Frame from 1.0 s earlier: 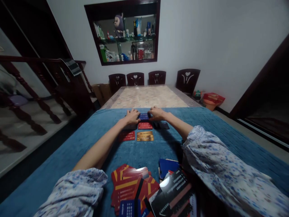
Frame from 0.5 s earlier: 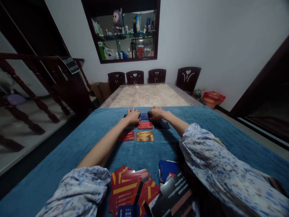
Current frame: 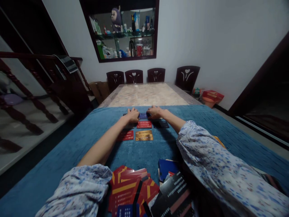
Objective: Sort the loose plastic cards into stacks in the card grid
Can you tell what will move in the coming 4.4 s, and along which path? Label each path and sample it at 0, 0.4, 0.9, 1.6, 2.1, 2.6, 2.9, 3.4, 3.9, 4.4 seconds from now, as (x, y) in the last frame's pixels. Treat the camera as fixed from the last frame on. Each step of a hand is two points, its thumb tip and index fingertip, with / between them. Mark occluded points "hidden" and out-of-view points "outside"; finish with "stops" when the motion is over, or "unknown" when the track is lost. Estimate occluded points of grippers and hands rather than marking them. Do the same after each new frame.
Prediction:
gold plastic card: hidden hidden (193, 142) (193, 142) (193, 142) (189, 142) (186, 146) (182, 147) (179, 144) (177, 140)
left hand: (138, 119)/(138, 118) (138, 119)/(140, 116) (140, 117)/(141, 115) (154, 127)/(157, 129) (168, 138)/(172, 140) (176, 147)/(180, 143) (172, 147)/(179, 141) (169, 147)/(170, 150) (161, 142)/(166, 145) (161, 140)/(169, 132)
right hand: (149, 119)/(148, 116) (148, 119)/(147, 115) (153, 114)/(153, 114) (176, 124)/(176, 127) (191, 141)/(194, 140) (191, 147)/(192, 146) (189, 149)/(185, 147) (188, 151)/(180, 146) (186, 143)/(179, 142) (185, 141)/(176, 132)

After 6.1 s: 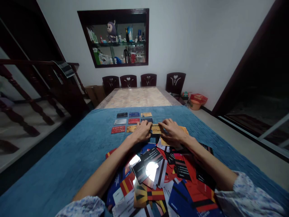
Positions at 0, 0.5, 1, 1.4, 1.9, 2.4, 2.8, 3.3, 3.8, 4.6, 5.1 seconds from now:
gold plastic card: (156, 129) (153, 120) (148, 113) stops
red plastic card: hidden hidden hidden hidden hidden hidden hidden hidden hidden (199, 147) (192, 145)
left hand: (149, 133)/(152, 127) (147, 126)/(148, 121) (144, 118)/(144, 116) (142, 117)/(143, 115) (142, 118)/(142, 117) (141, 118)/(142, 117) (142, 117)/(143, 115) (147, 122)/(149, 119) (161, 132)/(165, 128) (191, 152)/(201, 155) (186, 152)/(187, 149)
right hand: (161, 133)/(158, 125) (159, 125)/(158, 122) (153, 117)/(153, 115) (151, 116)/(150, 114) (151, 116)/(150, 116) (151, 116)/(150, 115) (155, 115)/(151, 113) (164, 119)/(161, 120) (179, 127)/(177, 128) (199, 141)/(195, 141) (193, 149)/(191, 145)

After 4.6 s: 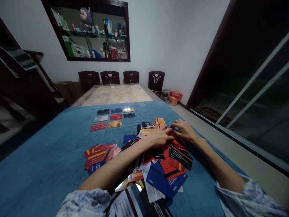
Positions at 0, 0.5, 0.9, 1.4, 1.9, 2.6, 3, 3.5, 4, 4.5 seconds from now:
red plastic card: (173, 134) (168, 133) (167, 133) (166, 134) (166, 131) (164, 129) (164, 128) (162, 128) (159, 127) (150, 127)
left hand: (166, 139)/(174, 140) (162, 139)/(163, 137) (161, 136)/(161, 137) (161, 137)/(159, 138) (161, 132)/(159, 131) (157, 131)/(160, 126) (155, 131)/(158, 125) (155, 131)/(158, 125) (156, 134)/(154, 125) (143, 131)/(145, 126)
right hand: (173, 129)/(170, 130) (168, 136)/(167, 134) (169, 139)/(165, 133) (169, 139)/(165, 133) (172, 132)/(167, 132) (171, 132)/(165, 126) (169, 131)/(163, 125) (166, 132)/(163, 123) (162, 131)/(160, 122) (155, 131)/(152, 123)

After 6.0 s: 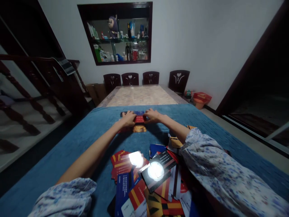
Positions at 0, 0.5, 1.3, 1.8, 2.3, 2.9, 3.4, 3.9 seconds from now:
left hand: (133, 123)/(136, 120) (133, 124)/(135, 122) (132, 125)/(135, 122) (132, 124)/(134, 121) (133, 124)/(136, 122) (150, 131)/(153, 127) (171, 144)/(172, 143) (174, 147)/(173, 147)
right hand: (145, 123)/(145, 120) (145, 123)/(144, 120) (145, 123)/(145, 121) (145, 123)/(145, 120) (152, 120)/(151, 118) (171, 128)/(170, 130) (184, 143)/(183, 142) (185, 147)/(182, 145)

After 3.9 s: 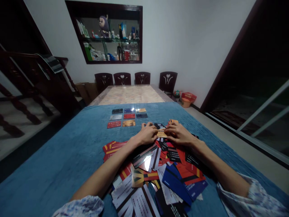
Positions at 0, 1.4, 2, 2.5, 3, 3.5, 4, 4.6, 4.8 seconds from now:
gold plastic card: (162, 133) (161, 129) (164, 126) (164, 128) (163, 130) (160, 130) (160, 129) (157, 128) (156, 127)
left hand: (157, 136)/(157, 137) (152, 130)/(157, 129) (155, 130)/(160, 128) (150, 127)/(157, 125) (157, 132)/(162, 127) (152, 131)/(156, 126) (152, 133)/(156, 126) (151, 132)/(153, 125) (150, 130)/(152, 125)
right hand: (166, 136)/(164, 135) (169, 130)/(167, 130) (168, 128)/(167, 128) (169, 127)/(166, 126) (164, 129)/(161, 127) (163, 133)/(160, 125) (164, 133)/(161, 124) (162, 132)/(160, 124) (162, 130)/(158, 123)

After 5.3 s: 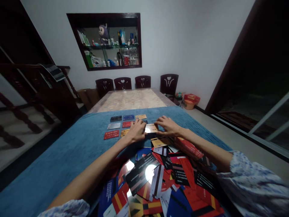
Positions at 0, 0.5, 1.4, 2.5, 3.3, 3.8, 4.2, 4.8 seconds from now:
gold plastic card: (151, 128) (145, 120) (142, 116) stops
left hand: (145, 133)/(146, 130) (140, 125)/(141, 122) (138, 120)/(138, 118) (136, 120)/(138, 119) (137, 123)/(140, 122) (135, 136)/(138, 135) (130, 149)/(135, 146) (140, 175)/(143, 164)
right hand: (157, 132)/(154, 127) (151, 124)/(151, 121) (147, 119)/(146, 117) (146, 119)/(145, 118) (149, 119)/(148, 120) (153, 133)/(152, 135) (154, 145)/(153, 147) (155, 167)/(147, 159)

